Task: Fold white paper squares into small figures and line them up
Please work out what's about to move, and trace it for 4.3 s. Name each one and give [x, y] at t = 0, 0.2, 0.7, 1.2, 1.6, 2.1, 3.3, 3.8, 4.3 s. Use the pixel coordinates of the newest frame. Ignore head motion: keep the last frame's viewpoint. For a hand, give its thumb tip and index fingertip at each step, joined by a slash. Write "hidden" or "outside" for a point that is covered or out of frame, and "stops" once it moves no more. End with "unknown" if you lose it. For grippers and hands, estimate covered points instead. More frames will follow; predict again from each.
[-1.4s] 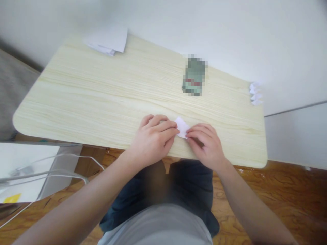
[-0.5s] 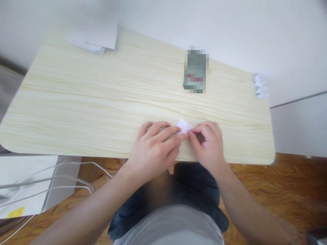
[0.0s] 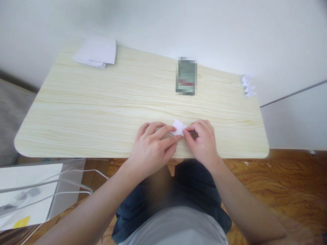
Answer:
small folded white paper: [179, 128] [179, 128] [182, 130] [181, 133] [183, 137] [185, 134] [183, 132] stops
left hand: [175, 143]/[182, 138] [175, 145]/[183, 138] [177, 149]/[184, 141] [184, 154]/[185, 145] [173, 148]/[182, 142] [180, 138]/[181, 136] [177, 134]/[177, 134] [175, 133]/[177, 134] [174, 134]/[176, 129]
right hand: [186, 131]/[187, 134] [187, 131]/[188, 134] [187, 132]/[191, 126] [186, 137]/[188, 132] [187, 140]/[187, 132] [188, 139]/[186, 138] [185, 138]/[186, 138] [184, 139]/[186, 138] [185, 140]/[188, 135]

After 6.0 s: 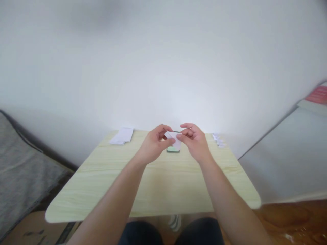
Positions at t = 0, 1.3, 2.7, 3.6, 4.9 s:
small folded white paper: [173, 138] [174, 116] [172, 118] [176, 117] [175, 125]
left hand: [174, 140]/[173, 133] [172, 117]/[168, 115] [169, 118]/[168, 121] [170, 118]/[171, 123] [174, 122]/[172, 124]
right hand: [178, 136]/[181, 127] [176, 120]/[179, 117] [176, 119]/[178, 127] [176, 118]/[176, 123] [172, 126]/[174, 130]

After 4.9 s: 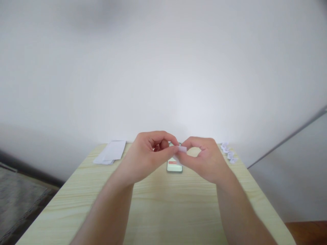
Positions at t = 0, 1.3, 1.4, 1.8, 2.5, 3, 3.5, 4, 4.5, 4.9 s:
small folded white paper: [180, 150] [182, 136] [182, 134] [180, 134] [180, 136] [180, 136] [182, 138] [179, 139] [178, 139] [181, 138]
left hand: [180, 148]/[177, 149] [178, 145]/[174, 140] [179, 144]/[175, 139] [177, 141]/[171, 138] [177, 142]/[170, 140] [177, 140]/[168, 140] [177, 141]/[168, 140] [175, 142]/[168, 141] [173, 139]/[168, 138] [173, 139]/[171, 137]
right hand: [177, 152]/[179, 157] [187, 146]/[189, 136] [187, 146]/[189, 137] [190, 138]/[192, 139] [189, 138]/[196, 143] [189, 139]/[197, 143] [181, 146]/[182, 146] [186, 139]/[184, 154] [187, 138]/[187, 157] [183, 142]/[183, 150]

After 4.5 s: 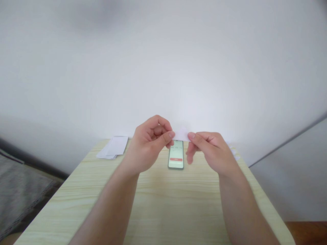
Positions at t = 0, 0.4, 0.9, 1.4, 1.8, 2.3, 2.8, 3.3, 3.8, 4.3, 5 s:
small folded white paper: [181, 134] [183, 134] [180, 133] [181, 136] [182, 137] [182, 137] [185, 136] [184, 139] [185, 139] stops
left hand: [176, 134]/[171, 133] [175, 134]/[174, 133] [175, 134]/[174, 130] [176, 137]/[177, 129] [178, 138]/[178, 129] [180, 138]/[179, 130] [180, 136]/[180, 128] [180, 135]/[182, 133] [180, 136]/[183, 133] [181, 136]/[184, 133] [184, 140]/[184, 133]
right hand: [190, 133]/[189, 153] [186, 138]/[185, 146] [190, 135]/[186, 146] [187, 144]/[188, 135] [188, 143]/[191, 139] [186, 141]/[191, 138] [188, 144]/[192, 128] [188, 148]/[194, 126] [189, 148]/[194, 128] [189, 148]/[194, 131] [190, 148]/[193, 132]

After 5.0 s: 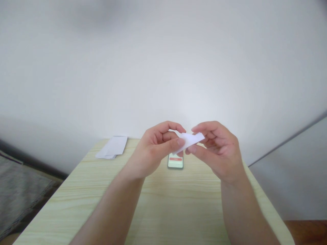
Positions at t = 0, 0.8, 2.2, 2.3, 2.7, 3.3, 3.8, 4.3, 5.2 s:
left hand: [185, 141]/[185, 134] [188, 139]/[184, 131] [185, 142]/[186, 139] [183, 139]/[184, 138] [183, 140]/[182, 143] [185, 139]/[183, 143] [184, 140]/[183, 144] [181, 141]/[182, 144] [181, 143]/[190, 138]
right hand: [191, 149]/[194, 132] [191, 141]/[194, 128] [185, 143]/[193, 139] [187, 142]/[193, 137] [182, 145]/[183, 145] [189, 138]/[190, 141] [189, 139]/[191, 143] [189, 140]/[188, 143] [194, 134]/[196, 127]

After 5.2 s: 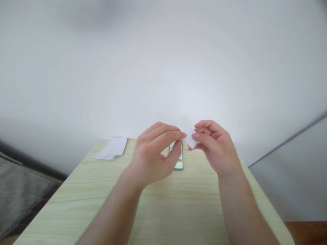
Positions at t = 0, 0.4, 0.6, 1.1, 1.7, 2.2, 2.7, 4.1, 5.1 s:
small folded white paper: [191, 139] [186, 139] [186, 138] [189, 140] [188, 137] [185, 139] [184, 137] [184, 144] [188, 142]
left hand: [181, 144]/[190, 139] [180, 139]/[185, 137] [181, 139]/[185, 139] [183, 143]/[189, 142] [179, 139]/[185, 137] [177, 138]/[182, 134] [179, 139]/[181, 133] [182, 147]/[183, 150] [178, 147]/[181, 145]
right hand: [194, 134]/[196, 128] [189, 138]/[192, 131] [189, 137]/[191, 130] [190, 136]/[193, 136] [191, 141]/[193, 135] [190, 144]/[189, 141] [189, 144]/[184, 139] [186, 146]/[185, 146] [194, 143]/[194, 138]

